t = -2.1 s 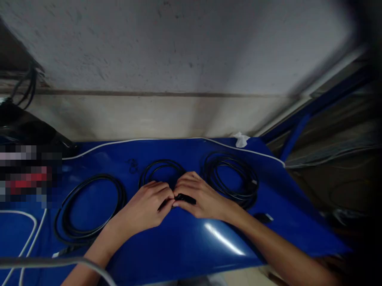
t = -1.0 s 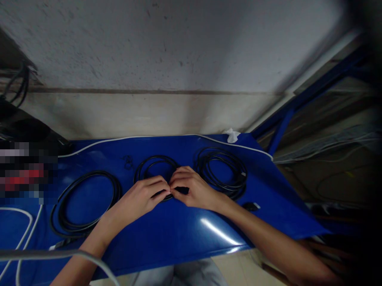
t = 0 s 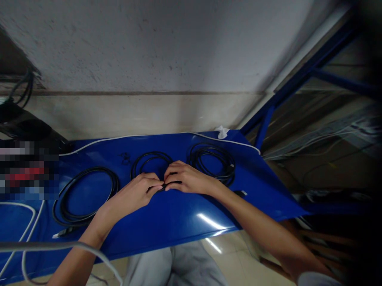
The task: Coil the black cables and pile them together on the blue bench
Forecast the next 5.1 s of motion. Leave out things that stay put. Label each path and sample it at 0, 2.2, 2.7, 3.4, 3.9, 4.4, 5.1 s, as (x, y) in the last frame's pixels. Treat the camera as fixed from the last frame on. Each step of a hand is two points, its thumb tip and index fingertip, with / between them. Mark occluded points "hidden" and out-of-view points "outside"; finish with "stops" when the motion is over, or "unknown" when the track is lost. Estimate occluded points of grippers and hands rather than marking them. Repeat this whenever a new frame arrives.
coiled black cable: (153, 172) (92, 190) stops
coiled black cable: (210, 163) (210, 163) (210, 163) (210, 163) (210, 163) (208, 171) (222, 132)
left hand: (162, 186)/(166, 191) (25, 182)/outside (32, 189)/(18, 174) (44, 186)/(34, 173) (46, 190)/(43, 182) (34, 195)/(26, 184) (95, 220)/(93, 205)

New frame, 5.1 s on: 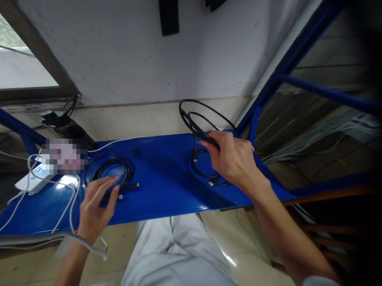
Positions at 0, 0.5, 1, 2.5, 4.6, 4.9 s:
coiled black cable: (206, 127) (162, 167) (161, 175) stops
left hand: (118, 188)/(117, 177) (173, 205)/(177, 197) (155, 204)/(159, 207) unknown
right hand: (202, 143)/(205, 133) (159, 183)/(161, 176) (166, 197)/(165, 192) (132, 150)/(131, 151) (165, 150)/(164, 149) (167, 150)/(166, 150)

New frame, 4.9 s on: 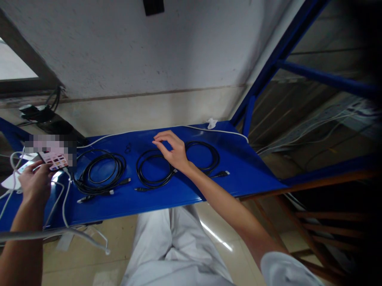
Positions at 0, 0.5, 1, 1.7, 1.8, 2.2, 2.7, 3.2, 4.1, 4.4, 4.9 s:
left hand: (55, 165)/(48, 164) (54, 166)/(48, 162) (55, 158)/(49, 160) (132, 173)/(129, 156) (140, 175)/(142, 164) (154, 188)/(155, 186) (162, 184)/(163, 180) (162, 184)/(169, 171) (165, 182)/(163, 180) (163, 178)/(163, 179) (164, 177)/(168, 176)
right hand: (155, 142)/(155, 143) (156, 143)/(148, 138) (151, 147)/(149, 145) (141, 162)/(142, 162) (140, 167)/(141, 168) (159, 187)/(156, 184) (173, 187)/(169, 185) (164, 181)/(164, 179) (163, 184)/(165, 183) (164, 184)/(168, 180) (170, 179)/(173, 174)

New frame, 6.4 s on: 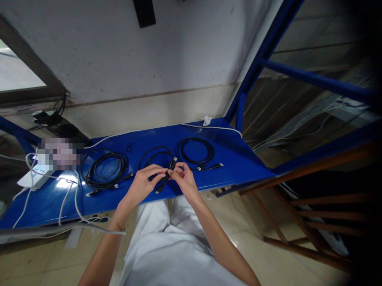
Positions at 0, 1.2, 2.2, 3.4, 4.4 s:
left hand: (164, 174)/(168, 172) (164, 178)/(165, 179) (69, 160)/(57, 162) (69, 165)/(54, 163) (150, 156)/(147, 147)
right hand: (169, 170)/(175, 166) (166, 175)/(169, 166) (130, 135)/(130, 137) (148, 156)/(147, 154) (152, 153)/(151, 154)

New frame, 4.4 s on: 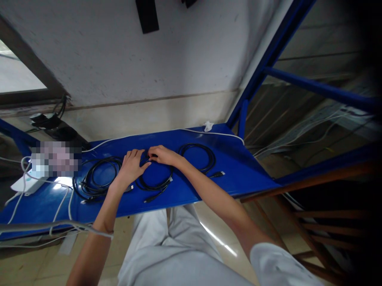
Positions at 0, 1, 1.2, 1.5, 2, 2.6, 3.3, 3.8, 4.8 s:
left hand: (149, 161)/(146, 152) (151, 154)/(153, 152) (151, 154)/(152, 153) (149, 154)/(152, 153) (153, 158)/(156, 154) (153, 157)/(156, 155) (152, 153)/(153, 152) (152, 153)/(153, 153) (156, 159)/(156, 157)
right hand: (151, 158)/(150, 159) (151, 154)/(153, 152) (151, 152)/(152, 152) (150, 149)/(153, 151) (149, 149)/(153, 150) (150, 150)/(152, 150) (150, 150)/(153, 150) (150, 153)/(154, 150) (154, 156)/(154, 152)

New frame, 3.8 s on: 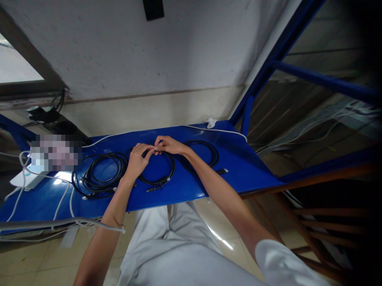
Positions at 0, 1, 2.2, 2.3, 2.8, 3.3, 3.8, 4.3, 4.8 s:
coiled black cable: (106, 171) (106, 171) (106, 171) (106, 171) (106, 171) (106, 171) (106, 171) (108, 175) (146, 173)
wide coiled black cable: (97, 176) (97, 176) (97, 176) (97, 176) (97, 176) (97, 176) (97, 176) (105, 178) (143, 175)
coiled black cable: (156, 168) (157, 168) (157, 167) (156, 167) (156, 168) (153, 160) (104, 175) (108, 175) (147, 172)
left hand: (154, 149)/(155, 149) (158, 156)/(159, 154) (155, 153)/(157, 153) (154, 152)/(157, 153) (154, 151)/(156, 152) (153, 141)/(155, 141) (108, 157)/(108, 156) (70, 165)/(73, 158) (67, 173)/(70, 163)
right hand: (153, 149)/(156, 146) (156, 153)/(156, 149) (155, 150)/(153, 146) (157, 151)/(154, 146) (164, 186)/(154, 184) (164, 180)/(150, 177) (114, 190)/(107, 191) (112, 198)/(110, 185) (151, 197)/(149, 185)

